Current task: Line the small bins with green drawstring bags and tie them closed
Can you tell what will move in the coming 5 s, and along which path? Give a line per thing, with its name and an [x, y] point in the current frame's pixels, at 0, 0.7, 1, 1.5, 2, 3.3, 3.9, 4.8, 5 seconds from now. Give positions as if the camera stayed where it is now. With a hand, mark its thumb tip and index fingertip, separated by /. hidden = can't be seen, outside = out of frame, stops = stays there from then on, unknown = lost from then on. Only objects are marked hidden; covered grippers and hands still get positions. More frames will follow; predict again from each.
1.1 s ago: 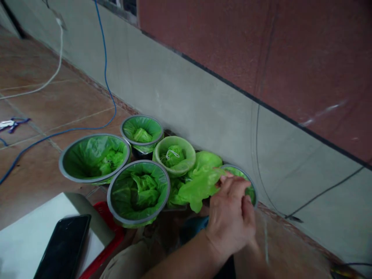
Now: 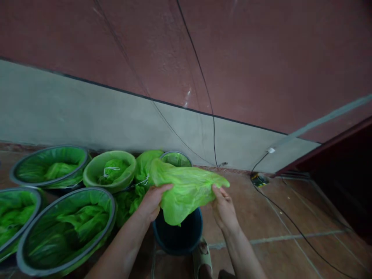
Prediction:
empty green drawstring bag: [185, 190] [195, 199] [186, 199] [195, 203] [206, 198] [205, 196] [201, 194] [187, 191] [188, 193]
left hand: [174, 184]/[174, 179] [164, 176]/[169, 172] [173, 180]/[177, 174] [194, 202]/[192, 191] [179, 186]/[178, 175] [172, 181]/[170, 167] [166, 178]/[166, 170] [147, 163]/[144, 164] [148, 163]/[146, 164]
right hand: [212, 187]/[210, 185] [233, 198]/[240, 187] [200, 214]/[201, 195] [233, 192]/[227, 193] [265, 195]/[262, 200] [257, 196]/[258, 202] [255, 195]/[257, 196] [246, 191]/[241, 189] [249, 191]/[245, 190]

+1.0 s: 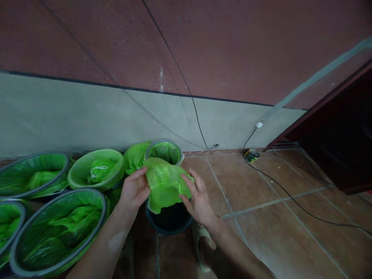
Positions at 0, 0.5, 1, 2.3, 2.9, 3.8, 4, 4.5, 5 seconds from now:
empty green drawstring bag: [166, 184] [176, 187] [186, 181] [186, 179] [182, 178] [165, 177] [167, 179] [184, 178] [187, 181]
left hand: [149, 169]/[154, 162] [173, 186]/[173, 176] [155, 174]/[155, 163] [146, 170]/[145, 157] [141, 168]/[141, 160] [118, 156]/[115, 158] [120, 156]/[118, 157] [169, 170]/[170, 168] [187, 180]/[187, 167]
right hand: [181, 196]/[181, 178] [211, 171]/[207, 172] [244, 168]/[242, 173] [237, 171]/[239, 176] [236, 170]/[239, 170] [225, 168]/[223, 167] [228, 167]/[226, 167] [202, 172]/[199, 165] [195, 174]/[191, 174]

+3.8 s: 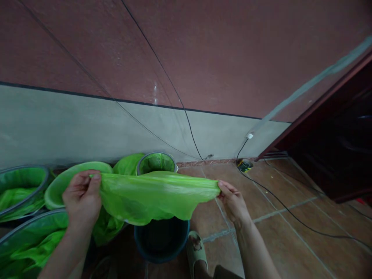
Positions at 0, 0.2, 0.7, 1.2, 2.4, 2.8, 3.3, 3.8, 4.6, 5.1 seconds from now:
empty green drawstring bag: [156, 196] [158, 198] [177, 196] [180, 200] [197, 195] [197, 195] [191, 194] [166, 196] [154, 216] [146, 230]
left hand: [104, 174]/[100, 175] [106, 174]/[104, 175] [161, 187]/[161, 184] [179, 198]/[180, 183] [152, 192]/[156, 190] [148, 199]/[151, 190] [123, 184]/[125, 177] [103, 183]/[106, 181] unknown
right hand: [219, 183]/[217, 182] [222, 182]/[221, 182] [196, 189]/[192, 182] [188, 191]/[185, 191] [257, 181]/[262, 186] [255, 182]/[260, 185] [271, 184]/[273, 182] [243, 198]/[241, 193] [197, 194]/[194, 193] unknown

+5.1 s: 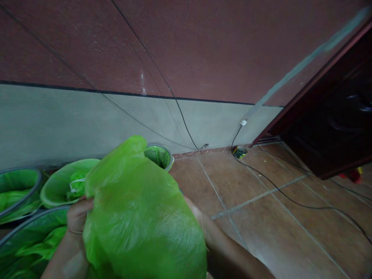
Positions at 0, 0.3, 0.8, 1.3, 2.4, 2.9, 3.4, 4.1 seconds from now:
empty green drawstring bag: [142, 217] [144, 206] [155, 186] [156, 190] [154, 184] [156, 203] [171, 199] [167, 193]
left hand: [102, 202]/[103, 195] [106, 192]/[108, 182] [120, 185]/[119, 179] [111, 177]/[107, 172] [105, 175]/[103, 173] [106, 175]/[103, 179] [131, 184]/[135, 186] [123, 186]/[122, 182]

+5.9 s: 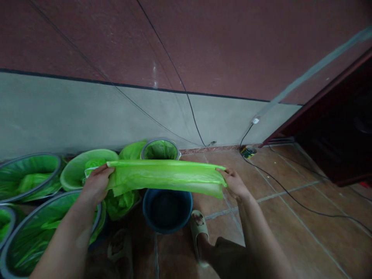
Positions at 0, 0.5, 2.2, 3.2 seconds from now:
empty green drawstring bag: [167, 177] [141, 189] [181, 215] [172, 205]
left hand: [116, 168]/[116, 168] [96, 173]/[94, 169] [159, 190]/[167, 191] unknown
right hand: [216, 170]/[214, 173] [197, 193]/[195, 191] [184, 201]/[179, 194] [211, 200]/[206, 194]

